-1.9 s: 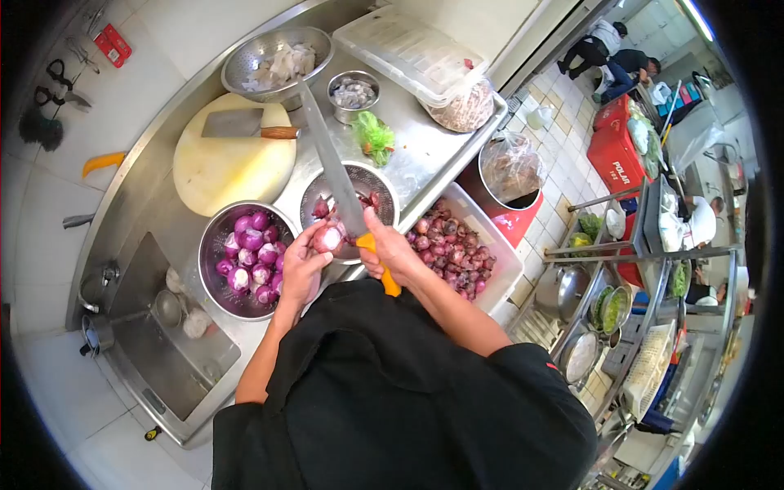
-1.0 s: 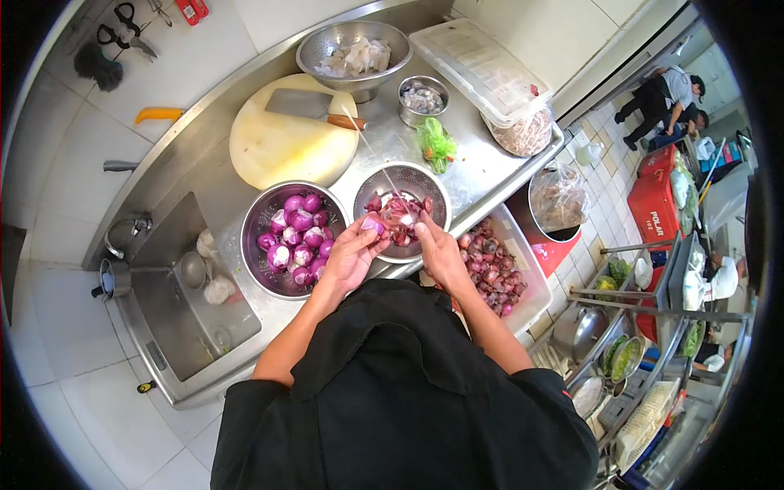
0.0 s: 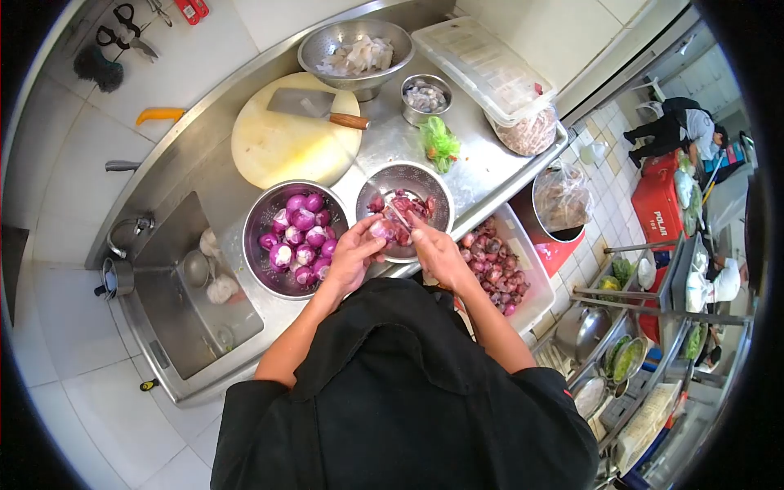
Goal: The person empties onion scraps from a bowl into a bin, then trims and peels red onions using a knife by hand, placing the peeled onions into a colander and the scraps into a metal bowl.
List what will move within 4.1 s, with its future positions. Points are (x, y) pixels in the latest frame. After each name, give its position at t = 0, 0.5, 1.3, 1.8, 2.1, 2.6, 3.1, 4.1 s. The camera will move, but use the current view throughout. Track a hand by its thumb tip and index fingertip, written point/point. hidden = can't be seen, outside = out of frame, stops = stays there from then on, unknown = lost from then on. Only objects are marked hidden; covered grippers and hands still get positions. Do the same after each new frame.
long knife with yellow handle: (372, 187) (392, 190) (366, 190) (372, 188) (388, 183) (402, 181) (347, 207) (418, 185)
right hand: (414, 230)/(407, 227) (419, 221)/(417, 250) (406, 232)/(401, 241) (412, 236)/(408, 217) (416, 227)/(406, 223) (423, 215)/(417, 237) (393, 247)/(398, 220) (436, 215)/(432, 246)

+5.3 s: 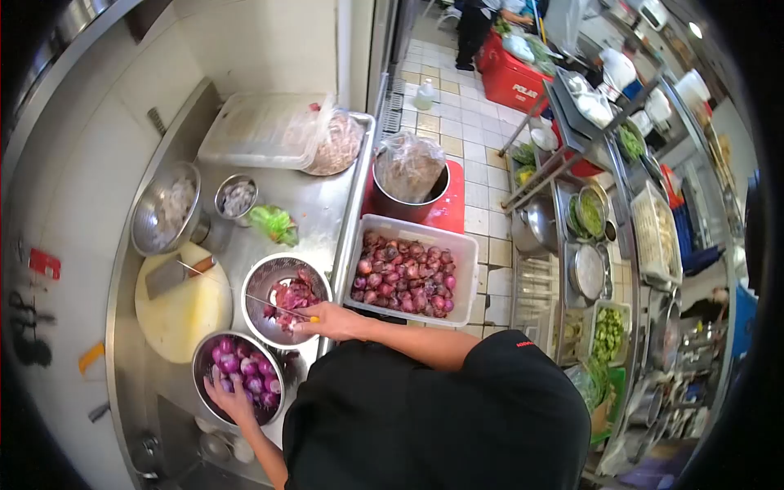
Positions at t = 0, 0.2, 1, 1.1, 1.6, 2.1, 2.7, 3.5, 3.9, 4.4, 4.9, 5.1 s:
long knife with yellow handle: (260, 300) (284, 266) (442, 240) (441, 245) (450, 274) (448, 283) (410, 253) (271, 296) (244, 346) (238, 328) (262, 285) (260, 287)
red onion: hidden hidden hidden hidden hidden hidden (363, 265) (276, 307) (265, 331) (267, 340) (270, 326) (268, 327)
left hand: (236, 379)/(215, 369) (226, 370)/(208, 359) (380, 303)/(377, 293) (378, 309)/(375, 300) (375, 285)/(379, 271) (398, 302)/(390, 287) (367, 271)/(362, 254) (288, 313)/(273, 293) (283, 331)/(274, 322) (281, 331)/(262, 323) (281, 336)/(260, 320) (271, 336)/(262, 313)
right hand: (298, 328)/(293, 314) (319, 311)/(317, 294) (439, 269)/(437, 268) (440, 276)/(437, 275) (447, 302)/(446, 300) (446, 303)/(448, 298) (413, 278)/(414, 259) (307, 321)/(306, 297) (289, 343)/(287, 314) (283, 343)/(279, 315) (286, 285)/(298, 321) (284, 289)/(294, 322)

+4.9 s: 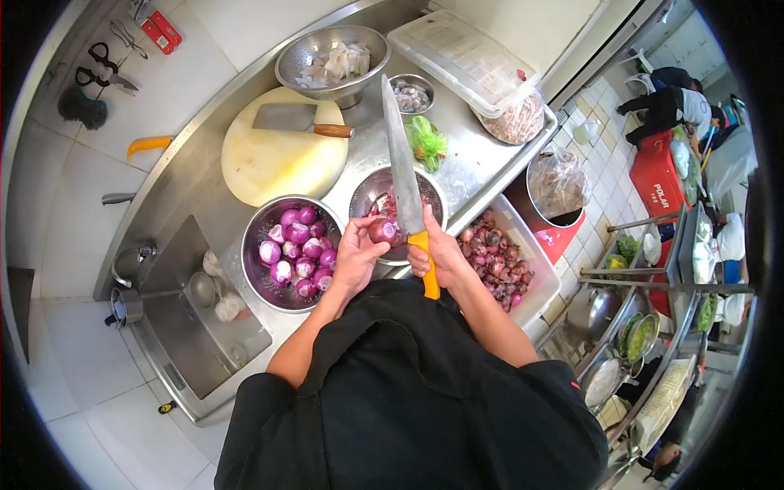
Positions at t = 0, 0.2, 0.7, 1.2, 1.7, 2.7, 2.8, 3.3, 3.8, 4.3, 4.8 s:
long knife with yellow handle: (408, 190) (403, 190) (415, 194) (353, 211) (346, 209) (332, 223) (345, 209) (335, 219) (384, 197) (390, 192) (367, 188)
red onion: (382, 230) (383, 230) (377, 235) (363, 231) (370, 237) (366, 239) (382, 239) (373, 236) (381, 241) (376, 238) (378, 226)
left hand: (387, 246)/(376, 219) (380, 241)/(383, 213) (370, 242)/(377, 219) (374, 228)/(370, 212) (382, 238)/(379, 219) (383, 245)/(378, 225) (386, 250)/(380, 226) (383, 246)/(376, 225) (378, 256)/(375, 226) (372, 246)/(374, 223) (377, 233)/(371, 210)
right hand: (430, 206)/(416, 245) (426, 208)/(409, 243) (432, 203)/(423, 237) (397, 246)/(400, 226) (390, 248)/(398, 226) (392, 248)/(390, 228) (398, 240)/(394, 227) (392, 252)/(389, 232) (408, 223)/(414, 254) (409, 214)/(409, 243) (401, 227)/(396, 248)

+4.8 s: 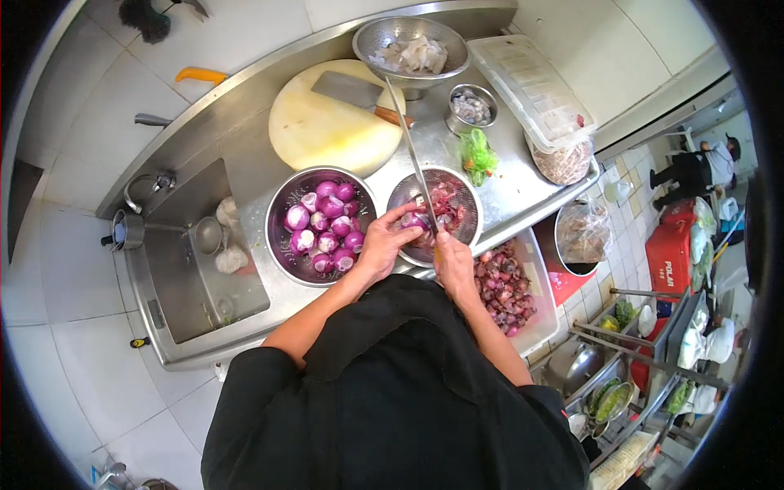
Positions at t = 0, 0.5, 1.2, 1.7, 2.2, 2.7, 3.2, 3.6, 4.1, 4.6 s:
long knife with yellow handle: (421, 184) (415, 185) (435, 183) (450, 184) (411, 185) (453, 195) (458, 197) (446, 217) (405, 219) (401, 196)
red onion: (413, 223) (413, 224) (417, 231) (399, 237) (404, 233) (350, 225) (362, 218) stops
red onion: hidden hidden hidden hidden hidden hidden hidden (423, 225) (402, 208) (401, 216)
left hand: (418, 230)/(417, 206) (419, 231)/(416, 209) (413, 243)/(423, 211) (399, 249)/(408, 218) (410, 244)/(411, 218) (363, 239)/(359, 206) (431, 239)/(421, 227) (423, 237)/(423, 211) (405, 221)/(401, 198) (416, 229)/(410, 202)
right hand: (444, 230)/(431, 250) (438, 231)/(426, 224) (452, 217)/(441, 249) (461, 211)/(450, 241) (436, 230)/(424, 257) (464, 219)/(452, 242) (471, 233)/(462, 258) (459, 246)/(452, 239) (439, 262)/(442, 246) (430, 244)/(434, 228)

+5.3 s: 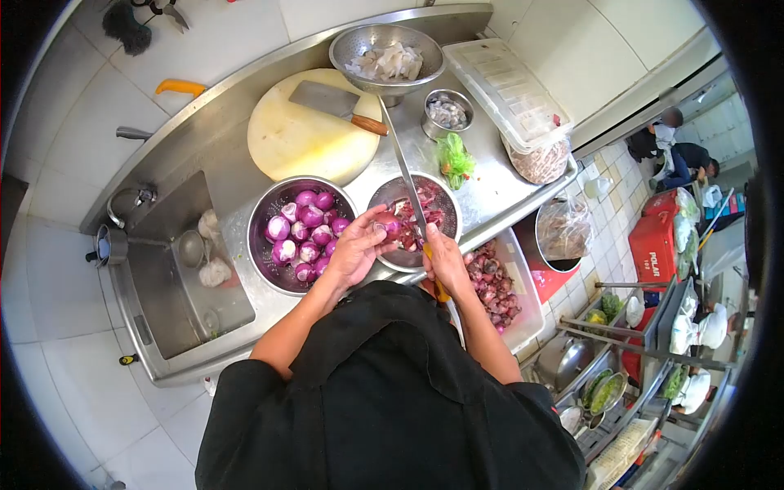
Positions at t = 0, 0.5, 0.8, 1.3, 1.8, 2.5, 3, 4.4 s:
long knife with yellow handle: (412, 194) (384, 195) (364, 206) (380, 189) (422, 191) (410, 199) (387, 188) (403, 186)
red onion: (385, 224) (379, 220) (383, 222) (393, 231) (397, 230) (381, 224) (382, 222) (394, 238)
left hand: (383, 233)/(386, 209) (382, 227)/(380, 202) (386, 228)/(381, 206) (404, 243)/(398, 216) (392, 240)/(396, 213) (389, 234)/(382, 206) (392, 236)/(386, 204) (392, 250)/(399, 222)
right hand: (430, 225)/(419, 241) (415, 242)/(428, 215) (402, 252)/(408, 225) (408, 239)/(410, 221) (444, 216)/(425, 251) (432, 228)/(427, 255) (415, 232)/(401, 223) (426, 231)/(412, 227)

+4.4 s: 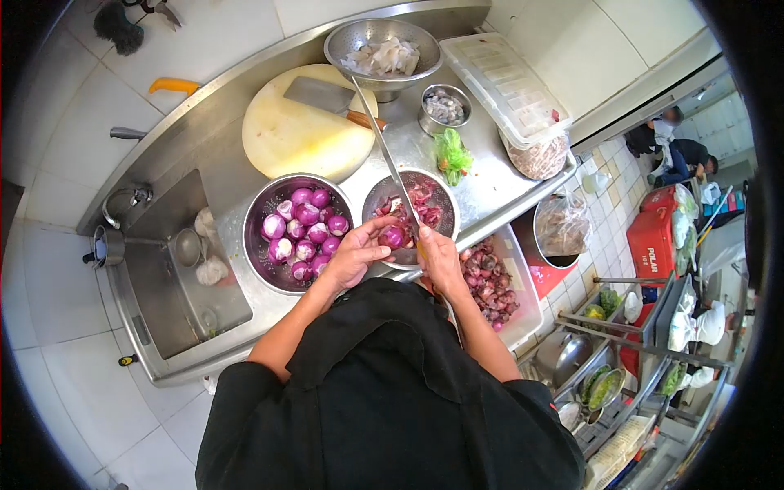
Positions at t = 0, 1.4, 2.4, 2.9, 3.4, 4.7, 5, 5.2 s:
long knife with yellow handle: (399, 184) (393, 188) (393, 187) (353, 205) (393, 189) (402, 185) (359, 204) (354, 209)
red onion: (391, 236) (385, 238) (386, 232) (375, 233) (381, 233) stops
left hand: (389, 248)/(396, 220) (381, 236)/(390, 223) (388, 238)/(389, 217) (384, 235)/(386, 217) (385, 236)/(388, 217) (376, 240)/(384, 215) (376, 228)/(385, 213) (378, 230)/(384, 215)
right hand: (423, 229)/(409, 225) (422, 234)/(413, 230) (415, 241)/(409, 230) (398, 252)/(399, 229) (419, 238)/(411, 226) (425, 230)/(412, 226) (402, 249)/(403, 224) (398, 252)/(401, 223)

